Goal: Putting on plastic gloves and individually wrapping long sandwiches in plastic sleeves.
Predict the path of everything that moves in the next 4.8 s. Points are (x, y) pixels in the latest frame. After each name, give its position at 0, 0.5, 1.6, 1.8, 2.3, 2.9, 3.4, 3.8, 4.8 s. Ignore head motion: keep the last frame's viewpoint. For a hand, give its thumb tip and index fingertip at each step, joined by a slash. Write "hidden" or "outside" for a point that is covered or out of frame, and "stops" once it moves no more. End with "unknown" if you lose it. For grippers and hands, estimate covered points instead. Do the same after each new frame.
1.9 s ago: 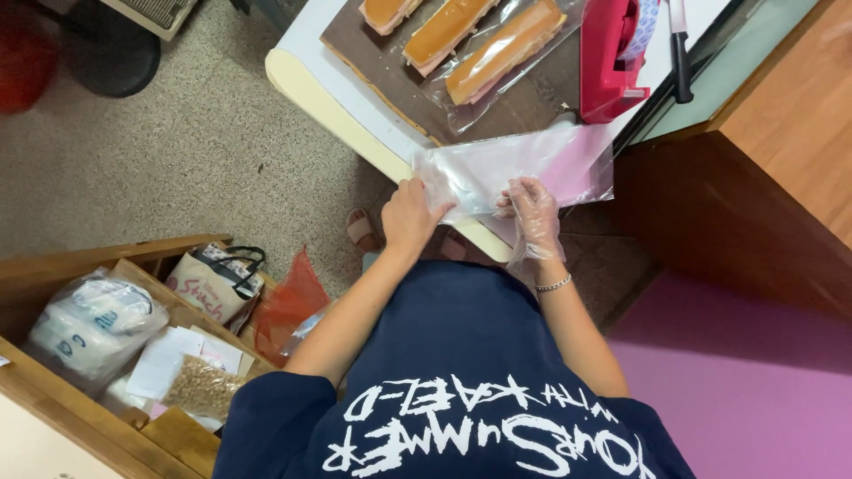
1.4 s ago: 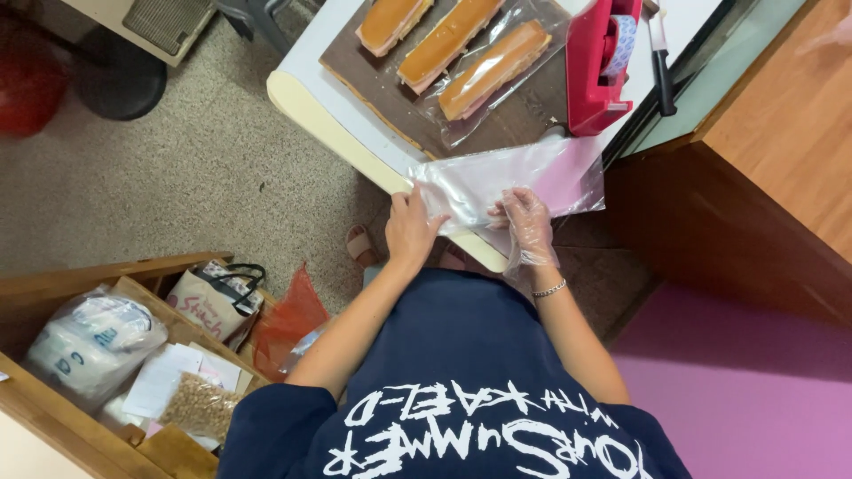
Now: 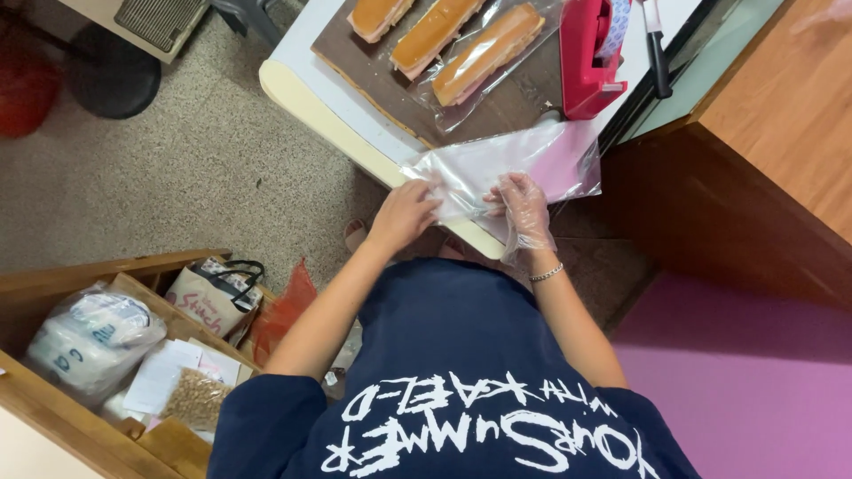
clear plastic sleeve: hidden (493, 175) (446, 182) (398, 186) (328, 185) (225, 152) (185, 129) (182, 122) (109, 99)
left hand: (437, 219)/(437, 205) (431, 197)/(426, 194) (378, 189)/(378, 184) (329, 181)/(332, 180) (322, 193)/(312, 195) (247, 190)/(239, 175) (216, 165)/(212, 139) (181, 119)/(192, 112) (188, 135)/(180, 124)
right hand: (498, 179)/(499, 178) (498, 178)/(499, 177) (489, 180)/(490, 177) (488, 179)/(490, 174) (433, 189)/(434, 182) (231, 173)/(232, 155) (162, 151)/(171, 110) (175, 120)/(179, 88) (120, 110)/(104, 98)

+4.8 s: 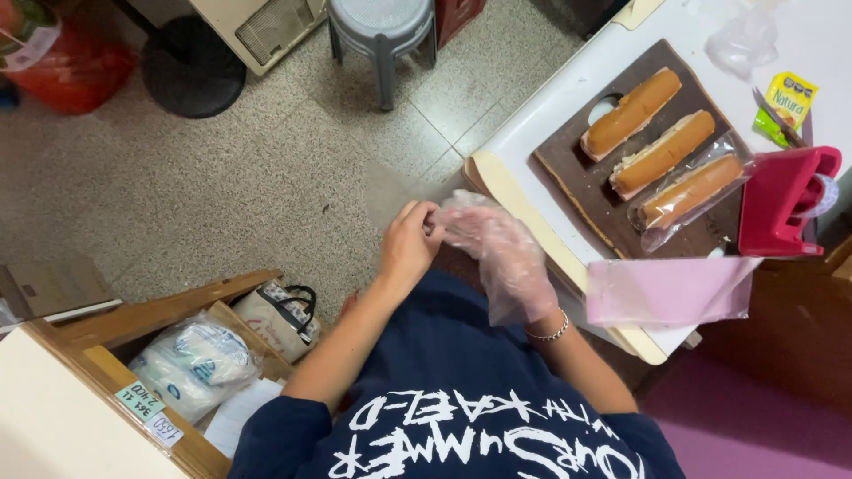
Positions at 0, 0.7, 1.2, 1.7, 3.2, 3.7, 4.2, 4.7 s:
clear plastic sleeve: (410, 197) (422, 212) (396, 224) (358, 206) (382, 163) (426, 170) (429, 190) (432, 176)
left hand: (442, 228)/(437, 216) (431, 228)/(434, 221) (430, 232)/(431, 221) (432, 247)/(437, 228) (440, 249)/(447, 241) (434, 244)/(443, 234) (429, 247)/(439, 233) (423, 231)/(414, 213)
right hand: (470, 232)/(455, 217) (438, 248)/(427, 227) (442, 247)/(433, 231) (453, 256)/(436, 207) (475, 214)/(447, 190) (453, 238)/(461, 191) (474, 220)/(459, 190) (425, 279)/(424, 225)

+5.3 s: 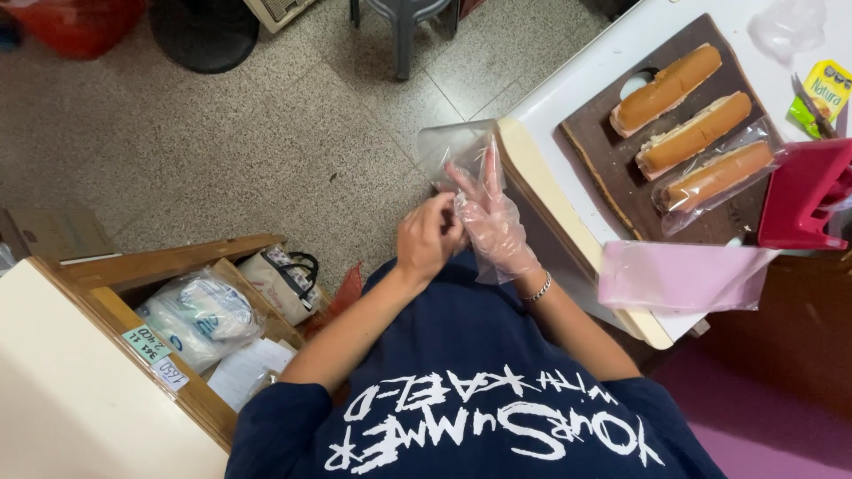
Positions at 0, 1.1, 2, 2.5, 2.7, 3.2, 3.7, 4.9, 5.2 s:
clear plastic sleeve: (459, 157) (465, 161) (460, 198) (458, 185) (477, 176) (587, 133) (663, 149) (688, 96) (685, 120)
left hand: (457, 215)/(452, 195) (442, 193)/(434, 180) (380, 174)/(387, 166) (389, 143)/(393, 143) (402, 128)/(406, 127) (520, 67)/(523, 69) (647, 62)/(646, 69) (689, 5)/(689, 20) (672, 30)/(676, 35)
right hand: (459, 196)/(493, 135) (520, 200)/(487, 157) (600, 206)/(506, 182) (619, 208)/(527, 175) (644, 214)/(555, 169) (723, 213)/(657, 144) (738, 224)/(712, 182) (736, 242)/(729, 172) (718, 269)/(731, 197)

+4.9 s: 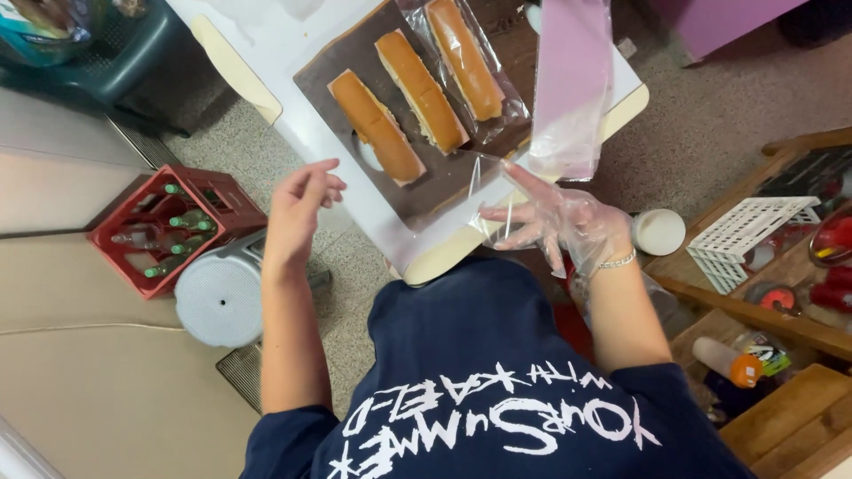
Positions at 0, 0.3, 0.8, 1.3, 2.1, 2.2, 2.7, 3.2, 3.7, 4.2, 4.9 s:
clear plastic sleeve: (423, 200) (441, 188) (438, 161) (427, 164) (424, 224) (416, 226) (398, 222) (364, 224) (343, 218) (335, 215) (330, 216)
long ham and cheese sandwich: (421, 92) (421, 92) (421, 92) (421, 92) (421, 92) (421, 92) (421, 92) (417, 96) (413, 104) (403, 108) (422, 101)
left hand: (325, 176)/(335, 166) (343, 179)/(347, 172) (349, 168)/(349, 158) (331, 165)/(319, 144) (433, 243)/(425, 182) (424, 239)/(425, 195) (374, 235)/(371, 218) (339, 244)/(332, 232) (322, 236)/(313, 222) (315, 232)/(306, 220) (311, 235)/(300, 221)
right hand: (598, 211)/(505, 165) (616, 206)/(526, 147) (600, 199)/(530, 125) (606, 173)/(516, 125) (453, 253)/(417, 205) (440, 260)/(404, 210) (407, 77)/(423, 60) (379, 83)/(410, 87) (371, 96)/(404, 98) (359, 99)/(382, 100) (440, 60)/(411, 70)

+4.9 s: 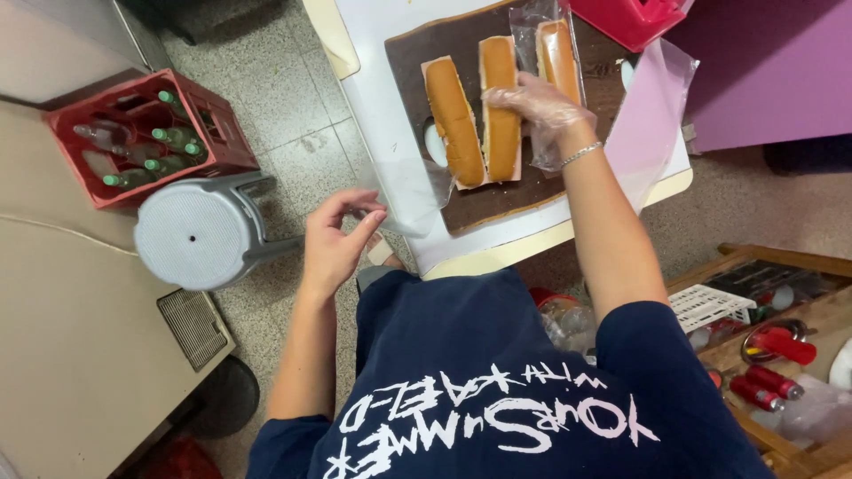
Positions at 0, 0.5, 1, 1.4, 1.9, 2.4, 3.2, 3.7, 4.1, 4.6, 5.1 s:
clear plastic sleeve: (410, 200) (444, 205) (481, 201) (485, 201) (534, 224) (534, 226) (538, 221) (532, 219) (529, 216) (534, 230) (520, 241)
long ham and cheese sandwich: (501, 109) (588, 68) (648, 98) (685, 110) (723, 135) (725, 141) (712, 134) (715, 137) (716, 145) (691, 148) (702, 146)
left hand: (384, 212)/(377, 194) (418, 217)/(413, 196) (453, 217)/(456, 199) (480, 208)/(479, 192) (517, 234)/(507, 232) (520, 239)/(514, 230) (521, 232)/(516, 166) (526, 225)/(523, 177) (527, 223)/(520, 182) (525, 222)/(530, 200) (515, 224)/(521, 212)
right hand: (552, 81)/(512, 78) (610, 54)/(593, 25) (705, 85)/(703, 27) (755, 102)/(706, 51) (773, 147)/(773, 81) (773, 163)/(768, 90) (753, 157)/(720, 101) (747, 155)/(724, 113) (748, 158)/(720, 128) (740, 154)/(718, 119) (738, 159)/(718, 116)

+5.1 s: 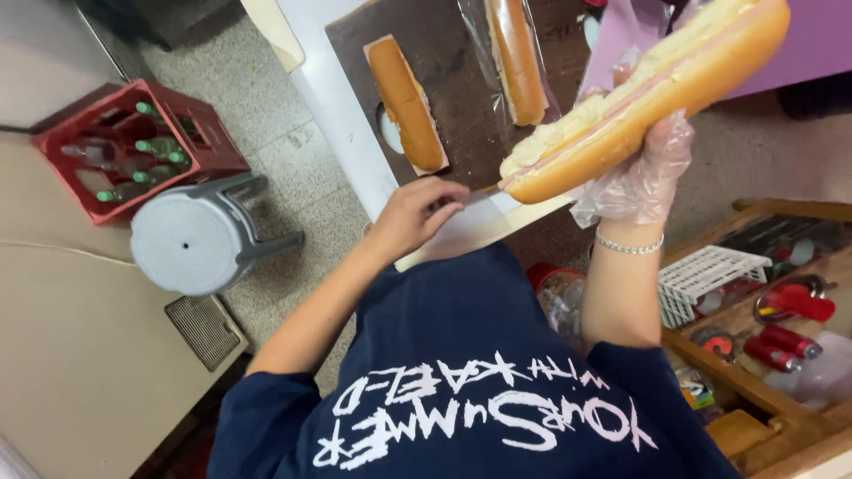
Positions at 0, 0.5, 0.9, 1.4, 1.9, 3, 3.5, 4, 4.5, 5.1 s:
clear plastic sleeve: (469, 224) (469, 228) (483, 207) (450, 200) (454, 204) (291, 170) (293, 166) (282, 158) (297, 164) (298, 144)
long ham and cheese sandwich: (644, 102) (651, 108) (623, 102) (580, 132) (595, 126) (607, 122) (599, 119) stops
left hand: (462, 206)/(467, 193) (467, 206)/(471, 189) (465, 192)/(460, 193) (448, 180)/(451, 172) (452, 185)/(454, 167) (276, 174)/(268, 184) (298, 179)/(300, 178) (255, 160)/(258, 159) (279, 156)/(272, 160) (307, 180)/(311, 174)
right hand: (671, 114)/(655, 67) (680, 124)/(660, 73) (675, 89)/(647, 58) (615, 103)/(602, 104) (631, 118)/(606, 101) (637, 114)/(623, 117) (627, 117)/(614, 116) (626, 112)/(607, 102) stops

